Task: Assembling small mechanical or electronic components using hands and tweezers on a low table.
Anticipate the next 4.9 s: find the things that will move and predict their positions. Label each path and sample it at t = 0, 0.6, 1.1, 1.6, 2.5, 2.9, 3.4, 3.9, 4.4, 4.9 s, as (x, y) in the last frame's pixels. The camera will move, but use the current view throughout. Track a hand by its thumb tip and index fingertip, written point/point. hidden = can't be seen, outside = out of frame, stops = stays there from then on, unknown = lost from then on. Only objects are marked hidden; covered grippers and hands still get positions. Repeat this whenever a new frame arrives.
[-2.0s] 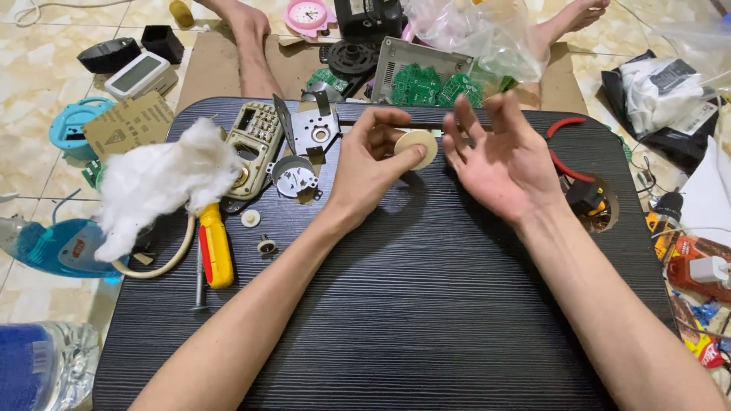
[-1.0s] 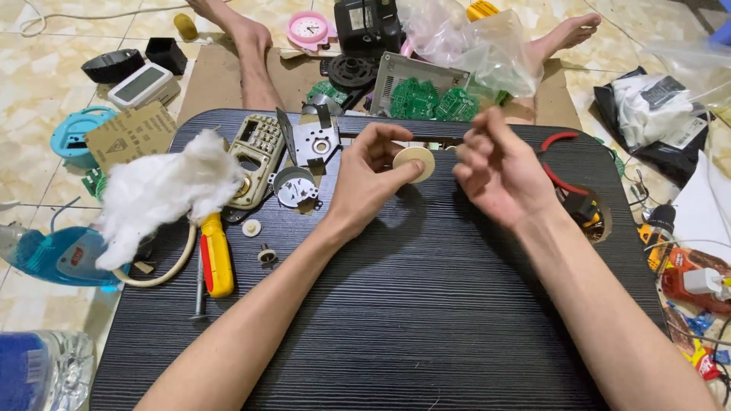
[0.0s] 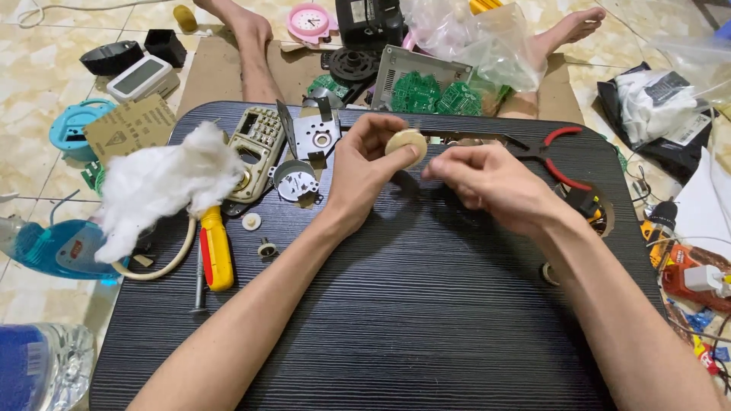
right hand: (435, 165)/(431, 176) (480, 112)/(461, 119) (523, 103)/(507, 99) (459, 148)/(454, 163) (444, 159)/(444, 176) (529, 96)/(509, 96) (467, 136)/(456, 154) (486, 105)/(464, 116) (535, 95)/(514, 92) (441, 173)/(439, 189)

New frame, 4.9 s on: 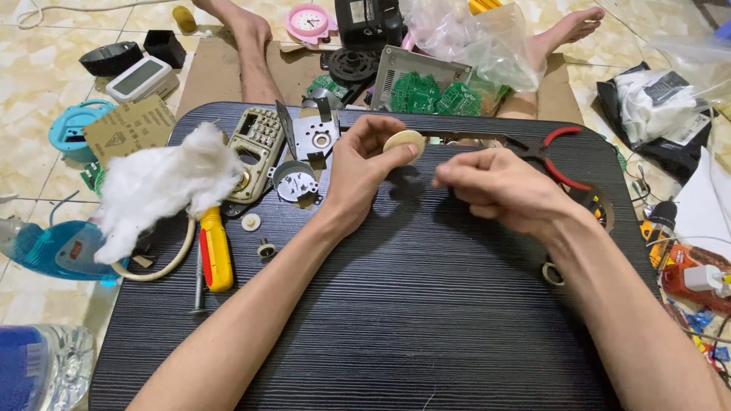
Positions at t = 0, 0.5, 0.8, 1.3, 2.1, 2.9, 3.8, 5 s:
right hand: (441, 172)/(439, 188) (517, 95)/(497, 96) (442, 168)/(440, 183) (548, 83)/(535, 85) (532, 91)/(514, 89) (533, 89)/(515, 87) (514, 91)/(491, 96) (470, 124)/(457, 143)

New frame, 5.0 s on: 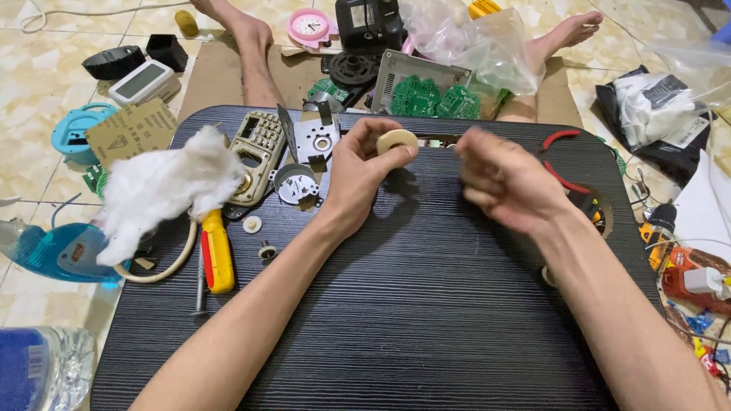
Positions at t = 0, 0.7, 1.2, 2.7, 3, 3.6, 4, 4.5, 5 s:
right hand: (469, 129)/(457, 147) (436, 165)/(432, 177) (477, 114)/(446, 158) (522, 105)/(502, 101) (465, 126)/(451, 137) (543, 101)/(524, 100) (439, 175)/(434, 188) (508, 113)/(491, 110) (478, 125)/(458, 132)

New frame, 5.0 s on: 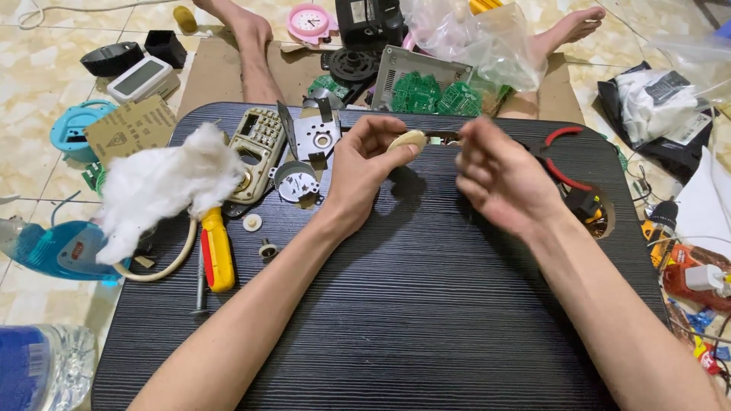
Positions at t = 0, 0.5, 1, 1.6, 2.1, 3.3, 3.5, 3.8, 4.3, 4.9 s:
right hand: (478, 119)/(458, 126) (463, 128)/(449, 134) (530, 101)/(515, 95) (472, 126)/(450, 135) (478, 109)/(457, 114) (435, 164)/(434, 181) (487, 122)/(467, 128) (520, 99)/(505, 97) (491, 114)/(470, 125) (438, 147)/(432, 179)

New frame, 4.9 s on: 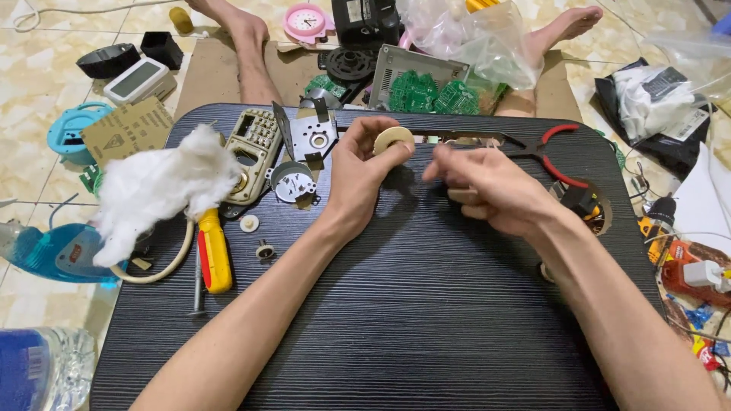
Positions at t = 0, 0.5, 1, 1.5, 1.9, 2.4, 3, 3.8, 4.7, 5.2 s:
right hand: (436, 147)/(430, 179) (519, 97)/(500, 98) (437, 162)/(434, 177) (496, 103)/(475, 106) (423, 168)/(430, 179) (507, 102)/(488, 102) (444, 153)/(435, 165) (437, 141)/(427, 159) (442, 131)/(419, 155) (429, 182)/(434, 195)

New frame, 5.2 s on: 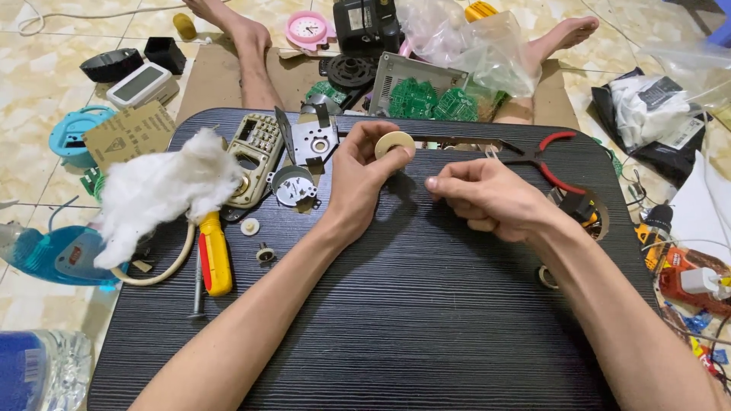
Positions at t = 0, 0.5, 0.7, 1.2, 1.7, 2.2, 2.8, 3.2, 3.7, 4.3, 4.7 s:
cream plastic wire spool: (394, 147) (392, 146) (401, 151) (412, 162) (401, 151) (403, 153) (401, 152) (407, 154) (408, 157) (399, 150) (406, 152)
left hand: (413, 150)/(398, 127) (408, 143)/(393, 123) (419, 152)/(403, 131) (426, 167)/(413, 140) (420, 155)/(403, 132) stops
right hand: (433, 186)/(438, 199) (431, 183)/(430, 198) (487, 117)/(467, 130) (506, 102)/(481, 108) (440, 167)/(439, 189) (520, 97)/(503, 100) (502, 114)/(482, 113) (502, 107)/(483, 109) (498, 120)/(473, 129) (436, 178)/(433, 193) (522, 99)/(506, 93)

